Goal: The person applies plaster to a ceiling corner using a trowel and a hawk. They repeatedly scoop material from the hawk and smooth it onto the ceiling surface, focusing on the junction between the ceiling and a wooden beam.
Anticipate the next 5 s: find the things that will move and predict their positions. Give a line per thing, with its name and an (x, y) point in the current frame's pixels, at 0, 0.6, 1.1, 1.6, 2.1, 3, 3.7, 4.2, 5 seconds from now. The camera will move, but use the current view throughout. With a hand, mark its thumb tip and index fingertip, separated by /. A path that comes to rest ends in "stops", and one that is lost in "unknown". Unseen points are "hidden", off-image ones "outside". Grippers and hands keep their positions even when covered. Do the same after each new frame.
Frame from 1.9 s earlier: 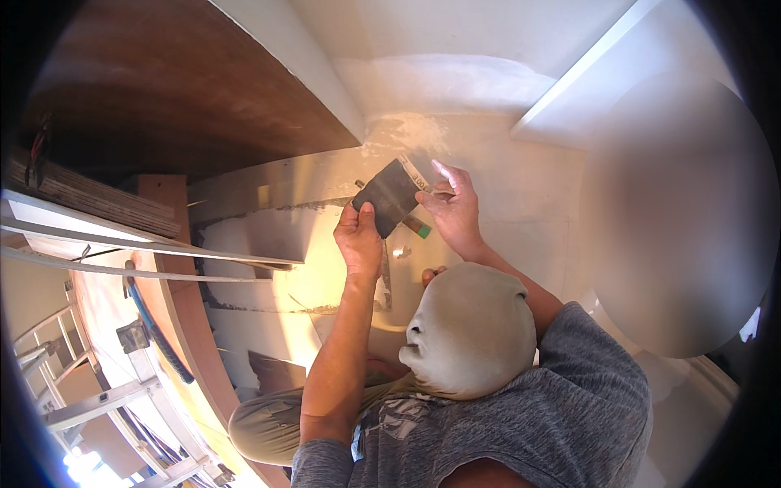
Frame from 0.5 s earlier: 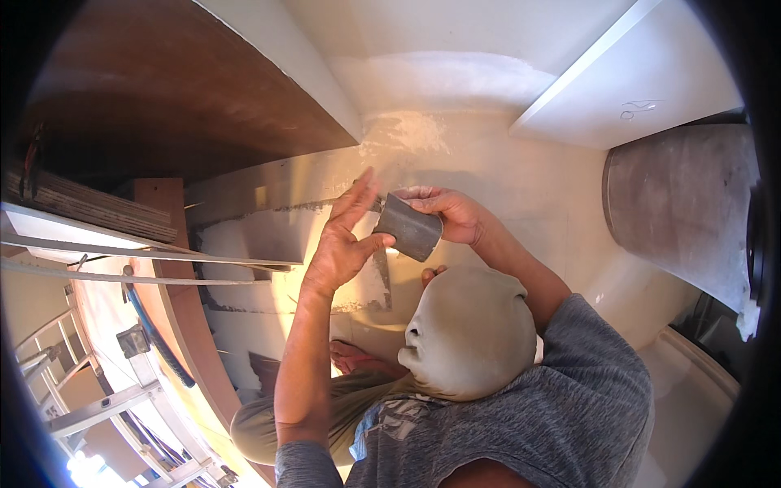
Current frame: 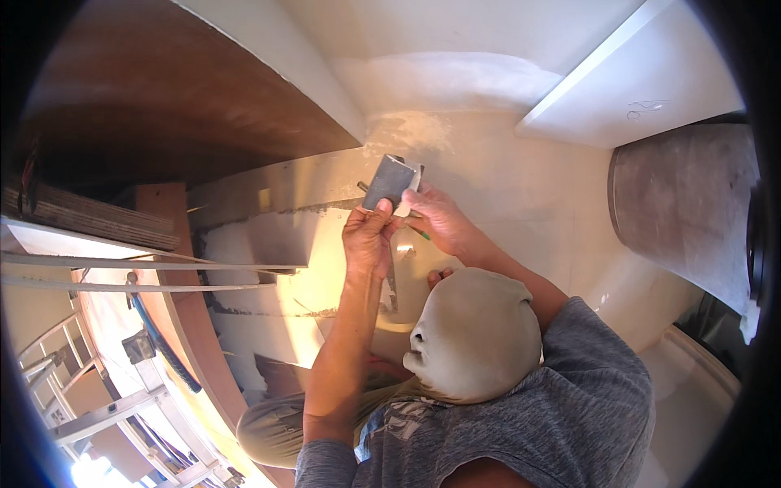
folded dark sandpaper: (393, 185) (382, 189) (379, 123) (373, 125) (364, 121) stops
left hand: (385, 203)/(381, 201) (365, 202)/(372, 206) (344, 235)/(300, 214) (350, 243)/(305, 221) stops
right hand: (408, 186)/(395, 187) (375, 193)/(374, 196) (375, 127)/(380, 119) (373, 136)/(379, 136) (365, 130)/(365, 115) stops

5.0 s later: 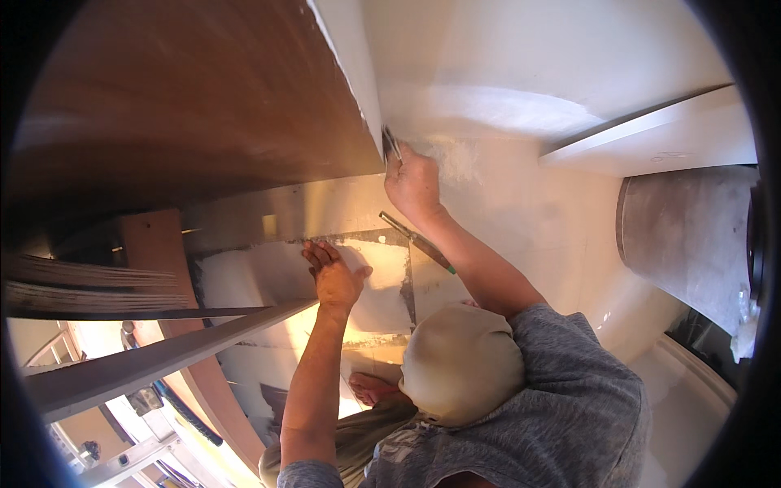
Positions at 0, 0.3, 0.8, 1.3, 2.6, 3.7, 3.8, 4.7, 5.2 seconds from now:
folded dark sandpaper: (390, 145) (379, 131) (395, 150) (379, 140) (382, 148) (392, 143) (385, 145) (394, 153) (390, 137)

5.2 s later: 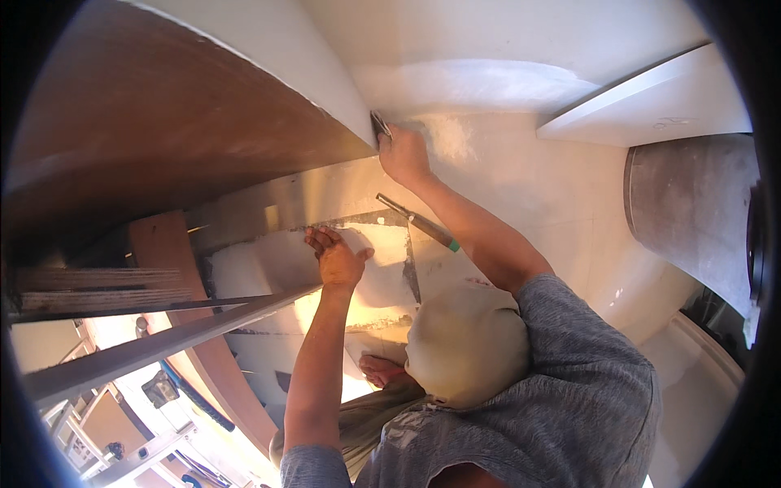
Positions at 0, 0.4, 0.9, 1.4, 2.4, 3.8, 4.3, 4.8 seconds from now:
folded dark sandpaper: (381, 126) (379, 125) (364, 114) (373, 130) (389, 130) (410, 135) (401, 132) (530, 177)
right hand: (381, 135)/(381, 130) (379, 137)/(378, 128) (367, 130)/(366, 122) (376, 134)/(376, 129) (382, 138)/(383, 133) (404, 142)/(409, 137) (403, 140)/(403, 131) (529, 171)/(531, 170)

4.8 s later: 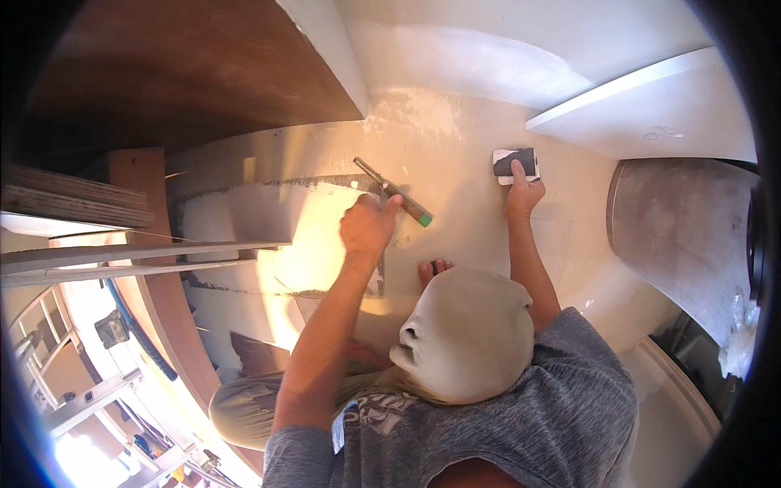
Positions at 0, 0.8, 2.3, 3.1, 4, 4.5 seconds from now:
chisel with green-capped handle: (393, 192) (373, 136) (370, 131) (371, 134) (374, 134) (383, 149)
left hand: (397, 205)/(370, 212) (383, 157)/(363, 153) (372, 141)/(361, 148) (375, 146)/(365, 153) (378, 149)/(366, 157) (385, 167)/(372, 171)

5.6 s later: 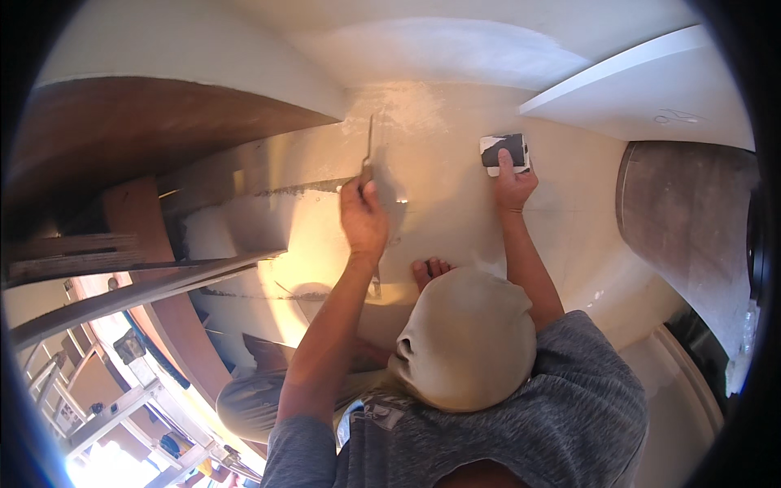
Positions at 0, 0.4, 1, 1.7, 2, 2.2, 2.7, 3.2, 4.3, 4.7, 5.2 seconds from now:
folded dark sandpaper: (504, 152) (460, 134) (356, 90) (347, 97) (347, 93) (349, 96) (342, 86) (347, 96) (356, 95) stops
chisel with green-capped handle: (367, 165) (337, 212) (351, 201) (352, 206) (351, 202) (353, 204) stops
left hand: (374, 184)/(364, 178) (331, 230)/(325, 219) (348, 225)/(312, 183) stops
right hand: (504, 151)/(507, 148) (453, 136)/(459, 131) (351, 98)/(357, 92) (344, 101)/(344, 98) (340, 99)/(342, 96) (342, 99)/(343, 96) (340, 93)/(340, 91) (342, 101)/(345, 99) (349, 100)/(352, 100) stops

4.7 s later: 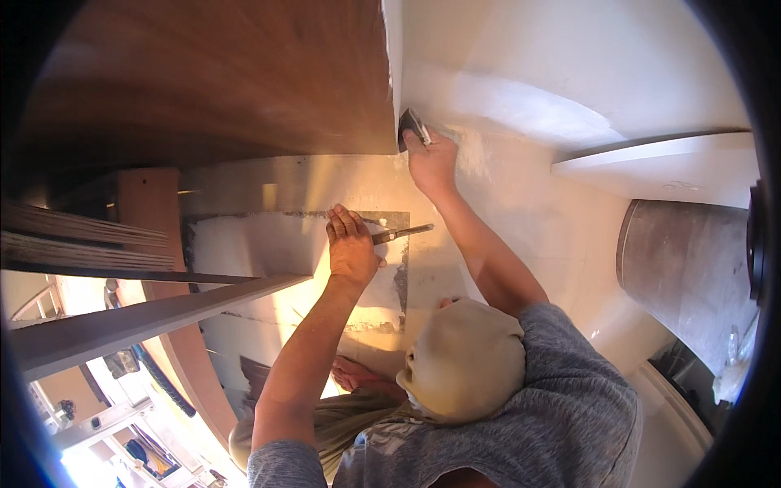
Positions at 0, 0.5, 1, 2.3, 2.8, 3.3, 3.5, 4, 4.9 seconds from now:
folded dark sandpaper: (412, 128) (414, 129) (414, 126) (411, 128) (410, 118) (407, 115) (405, 115) (398, 119) (549, 206)
chisel with green-capped handle: (387, 235) (389, 237) (387, 233) (384, 235) (384, 236) (383, 236) (381, 235) (378, 236) (404, 239)
right hand: (407, 132)/(408, 128) (407, 132)/(409, 128) (409, 137)/(408, 138) (404, 128)/(406, 132) (402, 124)/(400, 121) (404, 120)/(402, 121) (405, 124)/(401, 123) (402, 127)/(400, 117) (550, 203)/(549, 200)

